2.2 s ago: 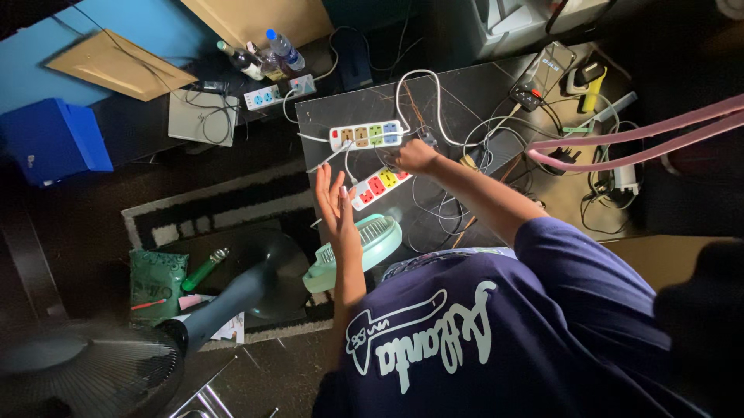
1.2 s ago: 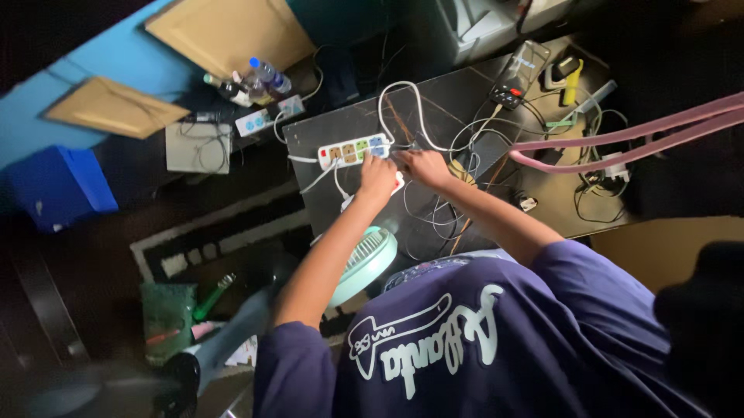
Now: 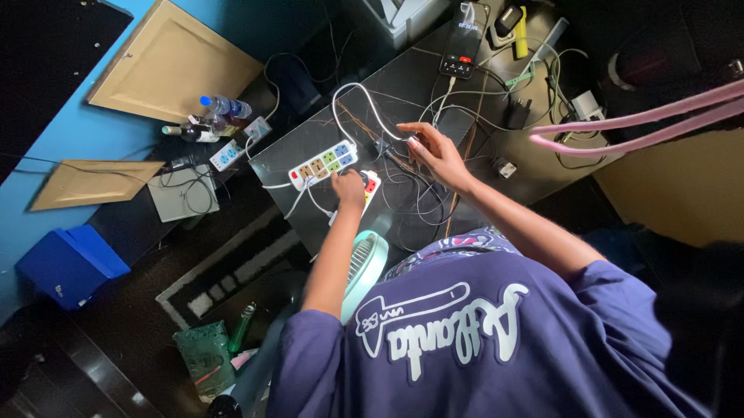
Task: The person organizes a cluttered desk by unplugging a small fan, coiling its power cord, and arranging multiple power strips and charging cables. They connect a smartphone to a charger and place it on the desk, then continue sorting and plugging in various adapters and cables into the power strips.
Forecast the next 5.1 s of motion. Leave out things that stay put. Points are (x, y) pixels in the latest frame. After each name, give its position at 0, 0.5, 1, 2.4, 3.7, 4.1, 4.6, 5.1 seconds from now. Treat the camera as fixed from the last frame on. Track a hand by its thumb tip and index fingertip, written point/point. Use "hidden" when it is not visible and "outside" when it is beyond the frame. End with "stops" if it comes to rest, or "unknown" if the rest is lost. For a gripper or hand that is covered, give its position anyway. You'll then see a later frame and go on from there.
white power strip with red and yellow sockets: (358, 200) (359, 198) (358, 199) (358, 209) (363, 207) (368, 207) stops
black charger adapter: (362, 179) (362, 177) (361, 178) (367, 181) (372, 178) (380, 177) (372, 188) (373, 189)
thin black charging cable: (418, 192) (418, 192) (410, 201) (407, 202) (414, 196) (426, 211) stops
left hand: (352, 175)/(349, 168) (352, 174)/(348, 170) (351, 170)/(348, 172) (362, 181)/(355, 176) (366, 181)/(359, 176) (368, 190)/(371, 178) (380, 224)/(358, 194) (386, 221)/(368, 194)
right hand: (409, 142)/(400, 128) (407, 149)/(397, 137) (391, 198)/(380, 179) (386, 202)/(373, 179) (387, 202)/(376, 180) (381, 195)/(370, 175) (374, 192)/(375, 179) (378, 193)/(375, 180)

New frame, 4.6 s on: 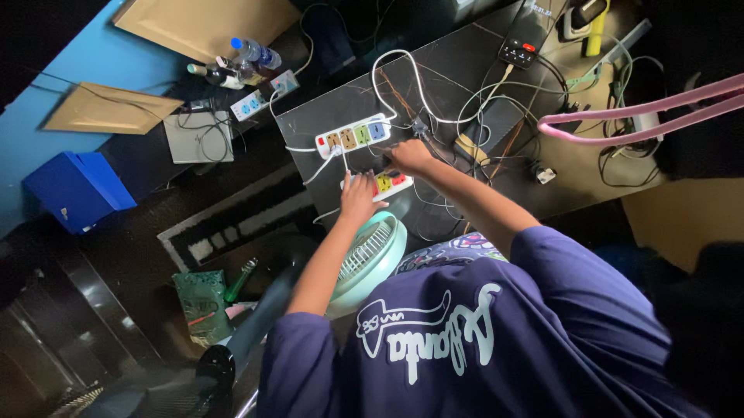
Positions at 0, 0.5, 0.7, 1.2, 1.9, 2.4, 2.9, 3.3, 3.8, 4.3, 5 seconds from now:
white power strip with red and yellow sockets: (379, 188) (380, 190) (381, 190) (374, 188) (373, 186) (371, 186) (377, 185) (378, 182) (378, 175) (371, 166) (371, 166)
thin black charging cable: (437, 207) (437, 207) (437, 207) (437, 207) (437, 207) (437, 207) (446, 189) (443, 185) (461, 192) (517, 219) (580, 170)
left hand: (387, 206)/(371, 171) (393, 204)/(381, 173) (395, 204)/(383, 174) (386, 199)/(372, 171) (387, 196)/(372, 173) (387, 198)/(375, 173) (388, 194)/(374, 169) (345, 196)/(347, 180) (349, 181)/(350, 168) (386, 158)/(382, 139) (569, 169)/(566, 139)
right hand: (388, 172)/(392, 159) (392, 174)/(391, 160) (391, 177)/(393, 160) (394, 178)/(396, 171) (394, 176)/(401, 173) (401, 175)/(406, 175) (405, 171)/(400, 156) (425, 156)/(421, 142) (456, 142)/(448, 127) (558, 142)/(551, 127) (608, 127)/(586, 121)

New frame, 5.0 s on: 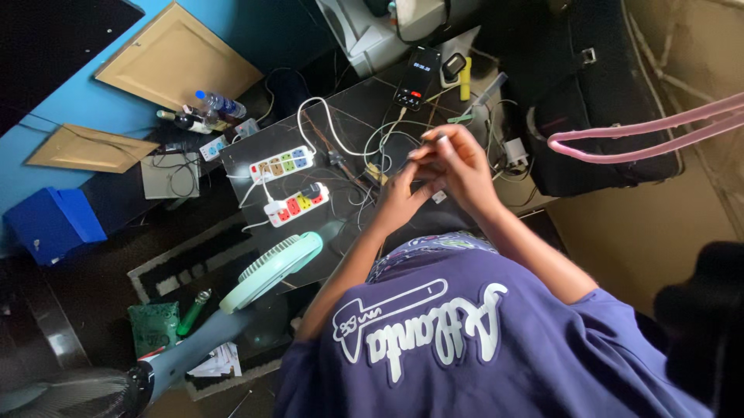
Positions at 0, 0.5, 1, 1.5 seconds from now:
thin black charging cable: (409, 172) (428, 167) (412, 156) (420, 161)
left hand: (439, 181)/(431, 155) (433, 175)/(436, 172) (420, 158)/(422, 156) (427, 162)/(431, 164)
right hand: (443, 140)/(429, 137) (449, 149)/(444, 145) (476, 84)/(478, 81) (467, 62)/(482, 35)

